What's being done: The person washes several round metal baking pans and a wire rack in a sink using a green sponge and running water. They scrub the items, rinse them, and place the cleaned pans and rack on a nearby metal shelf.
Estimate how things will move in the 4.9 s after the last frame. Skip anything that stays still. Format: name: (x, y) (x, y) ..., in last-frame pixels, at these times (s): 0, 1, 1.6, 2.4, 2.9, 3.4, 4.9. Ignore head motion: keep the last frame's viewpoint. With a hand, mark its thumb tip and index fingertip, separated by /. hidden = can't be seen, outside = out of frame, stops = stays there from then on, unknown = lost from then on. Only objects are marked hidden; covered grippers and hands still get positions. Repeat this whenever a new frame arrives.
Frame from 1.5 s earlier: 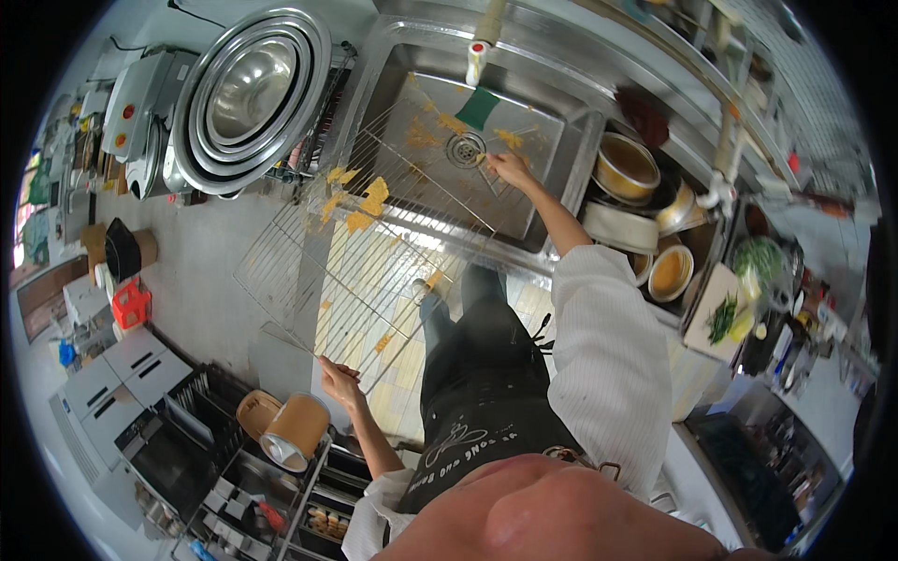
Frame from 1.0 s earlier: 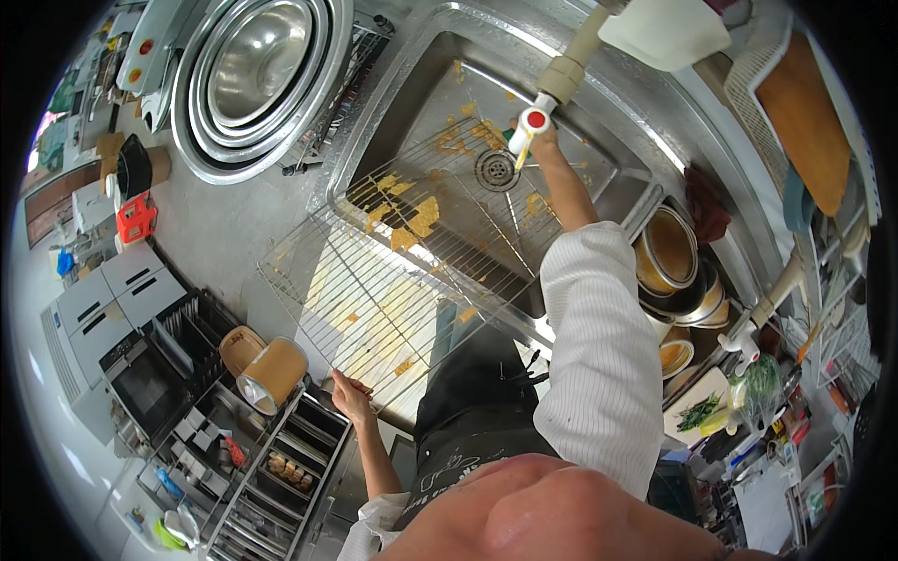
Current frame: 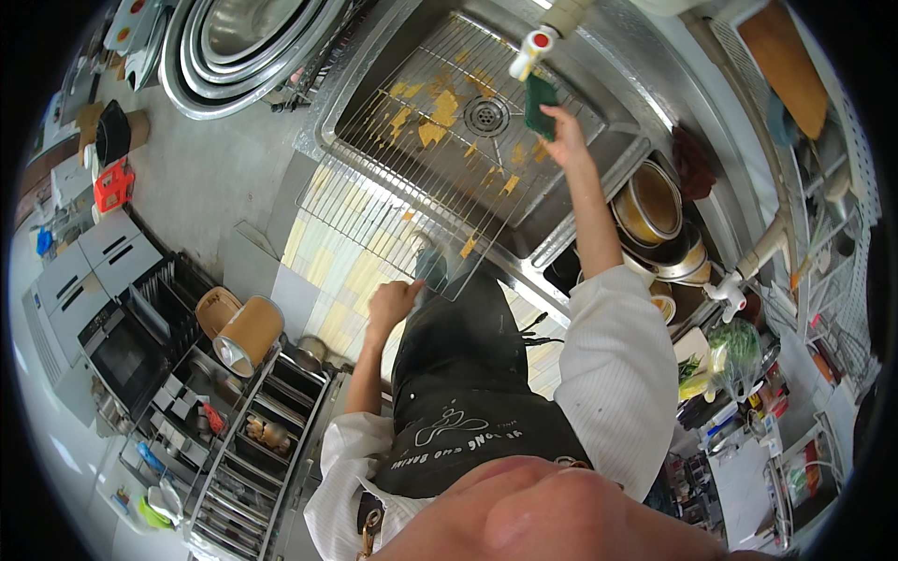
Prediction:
wire rack: (435, 157) (423, 189) (423, 189) (423, 175) (419, 169) (416, 179) (432, 184)
green sponge: (540, 107) (480, 88) (514, 103) (381, 172) (382, 168) (516, 69) (476, 54)
white and yellow faucet handle: (533, 56) (549, 40) (551, 63) stops
left hand: (416, 273)/(412, 290) (534, 81)/(548, 64) (447, 165)/(426, 142) (372, 255)/(380, 263) (369, 256)/(377, 264) (353, 264)/(358, 272) (383, 264)/(383, 276)
right hand: (540, 106)/(538, 95) (506, 57)/(478, 51) (530, 82)/(507, 75) (396, 191)/(380, 167) (392, 190)/(383, 158) (518, 76)/(518, 68) (454, 76)/(460, 58)

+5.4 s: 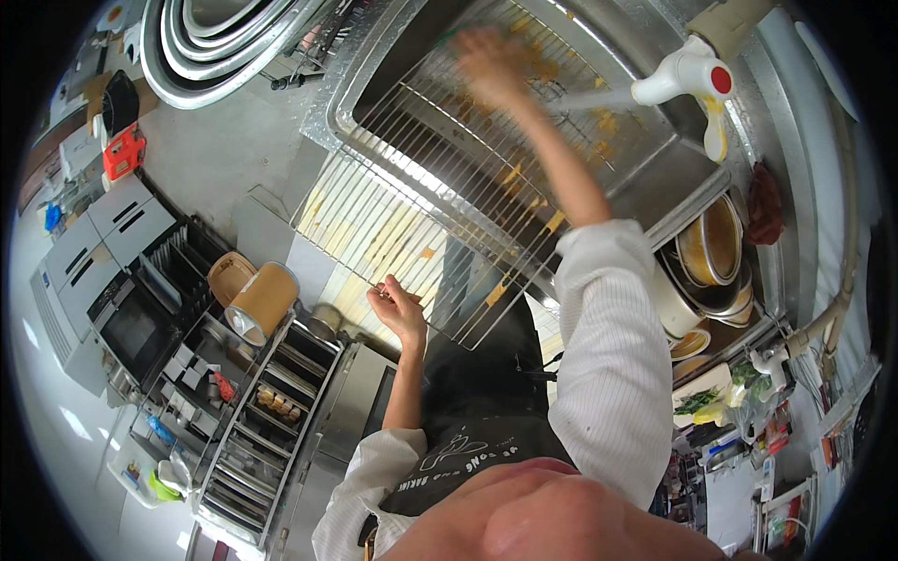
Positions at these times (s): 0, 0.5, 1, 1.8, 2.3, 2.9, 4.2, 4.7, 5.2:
wire rack: (456, 175) (469, 172) (446, 167) (455, 178) (456, 179) (458, 185) (446, 188) (446, 191) (448, 174)
green sponge: (460, 43) (435, 115) (474, 126) (584, 70) (471, 199) (552, 163) (603, 84) (582, 137) (553, 99)
left hand: (388, 278)/(392, 288) (386, 266)/(389, 276) (364, 251)/(367, 262) (369, 273)/(373, 282) (383, 270)/(386, 278) (395, 273)/(397, 282) (371, 299)/(379, 309) (381, 274)/(385, 279) (396, 252)/(400, 264)
right hand: (453, 74)/(446, 52) (452, 129)/(439, 117) (489, 152)/(491, 116) (568, 93)/(574, 70) (492, 235)/(479, 197) (551, 202)/(555, 162) (597, 79)/(605, 67) (582, 145)/(586, 122) (576, 89)/(552, 76)

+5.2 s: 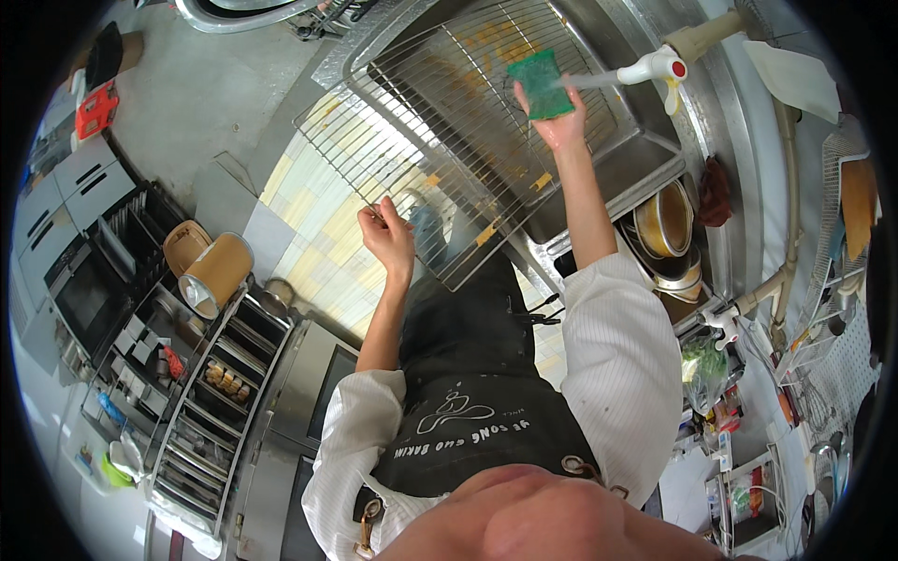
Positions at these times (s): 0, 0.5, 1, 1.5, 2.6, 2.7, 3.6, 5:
wire rack: (438, 137) (434, 122) (430, 114) (429, 114) (423, 121) (421, 120) (430, 149) (511, 205)
green sponge: (540, 84) (467, 92) (512, 80) (541, 120) (501, 152) (557, 122) (516, 77) (590, 332)
left hand: (385, 200)/(385, 213) (369, 190)/(370, 206) (361, 186)/(362, 201) (346, 183)/(347, 194) (341, 185)/(343, 197) (337, 184)/(338, 195) (343, 215)/(345, 227) (416, 68)/(406, 37)
right hand: (561, 78)/(542, 66) (461, 119)/(470, 83) (513, 93)/(516, 67) (550, 114)/(541, 102) (488, 177)/(504, 143) (542, 130)/(562, 115) (547, 70)/(526, 64) (602, 315)/(601, 318)

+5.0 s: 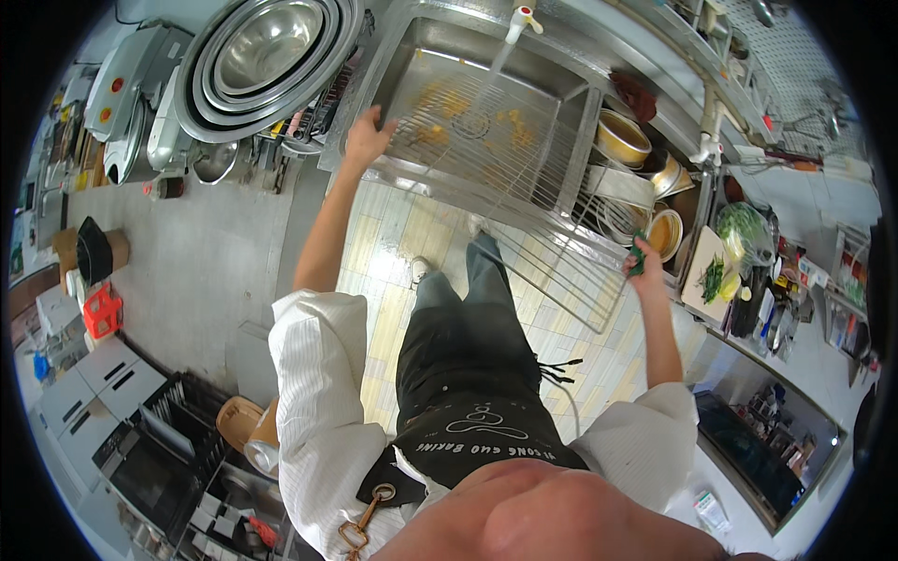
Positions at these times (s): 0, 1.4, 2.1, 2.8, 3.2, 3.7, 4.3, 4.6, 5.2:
wire rack: (512, 189) (458, 171) (431, 212) (429, 221) (447, 203) (460, 178) (462, 177) (464, 195) (461, 216)
green sponge: (636, 258) (500, 102) (445, 114) (461, 126) (478, 102) (498, 95) (449, 107) (465, 97) (446, 151)
left hand: (395, 128)/(377, 114) (494, 247)/(491, 246) (436, 302)/(443, 315) (424, 321)/(430, 333) (426, 311)/(435, 317) (418, 278)/(425, 289) (418, 271)/(426, 283) (417, 292)/(428, 303) (415, 319)/(426, 332)
right hand: (633, 236)/(635, 242) (521, 90)/(494, 87) (444, 130)/(439, 113) (461, 137)/(456, 116) (483, 125)/(475, 103) (497, 121)/(489, 101) (455, 124)/(447, 101) (459, 101)/(443, 88) (447, 154)/(437, 149)

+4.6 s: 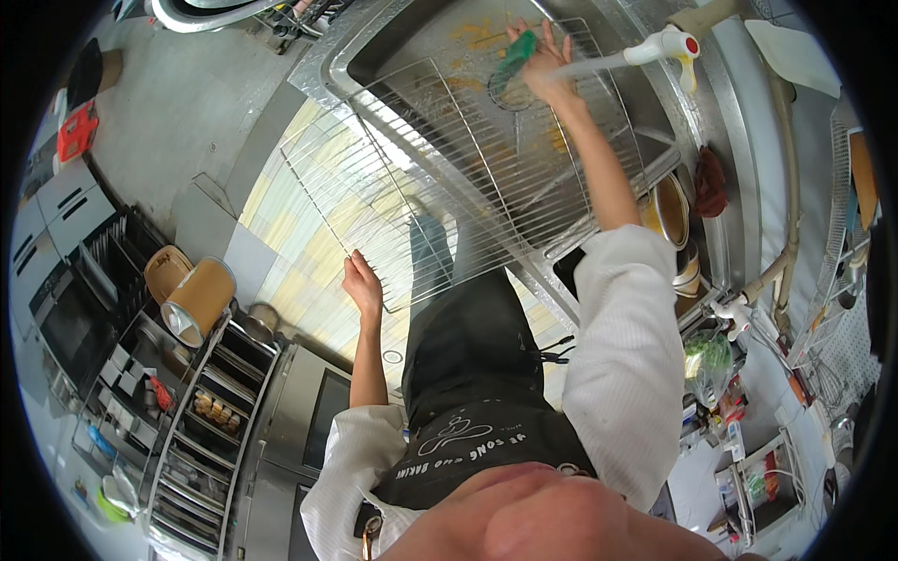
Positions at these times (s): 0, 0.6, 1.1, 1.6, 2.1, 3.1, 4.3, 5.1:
wire rack: (456, 161) (440, 184) (440, 186) (431, 188) (419, 186) (418, 165) (422, 158) (427, 147)
green sponge: (518, 55) (455, 112) (491, 102) (545, 48) (558, 82) (574, 131) (533, 96) (524, 145)
left hand: (353, 253)/(362, 266) (340, 282)/(348, 297) (346, 286)/(355, 300) (343, 291)/(356, 306) (341, 296)/(359, 311) (348, 288)/(365, 304) (386, 260)/(403, 273) (392, 250)/(409, 265)
right hand: (508, 56)/(497, 30) (455, 116)/(445, 105) (518, 107)/(530, 101) (525, 57)/(526, 33) (483, 78)/(483, 54) (582, 124)/(586, 118) (523, 101)/(533, 77) (509, 159)/(511, 128)

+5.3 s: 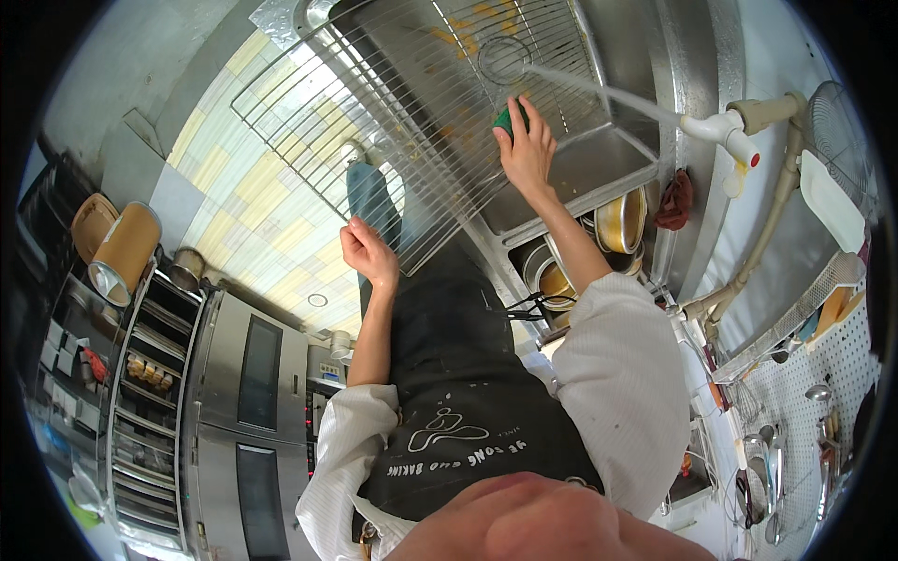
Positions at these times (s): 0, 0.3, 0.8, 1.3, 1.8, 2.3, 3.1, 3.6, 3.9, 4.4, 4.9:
wire rack: (407, 109) (409, 109) (388, 117) (369, 140) (359, 130) (353, 119) (415, 108) (417, 121) (428, 117) (418, 128) (378, 141)
green sponge: (512, 121) (533, 127) (576, 87) (579, 104) (588, 78) (583, 81) (373, 161) (493, 106) (342, 205) (553, 73) (505, 19)
left hand: (351, 221)/(366, 237) (346, 222)/(362, 238) (327, 237)/(342, 253) (276, 285)/(294, 292) (282, 252)/(299, 261) (277, 244)/(294, 248) (297, 216)/(311, 231) (311, 208)/(323, 229) (320, 209)/(338, 221) (327, 208)/(342, 225) (297, 255)/(317, 272)
right hand: (500, 133)/(512, 105) (527, 131)/(545, 110) (575, 92)/(591, 84) (573, 97)/(580, 89) (587, 70)/(592, 66) (587, 71)/(576, 48) (373, 199)/(373, 153) (462, 121)/(494, 90) (344, 244)/(340, 201) (528, 66)/(549, 55) (462, 29)/(481, 3)

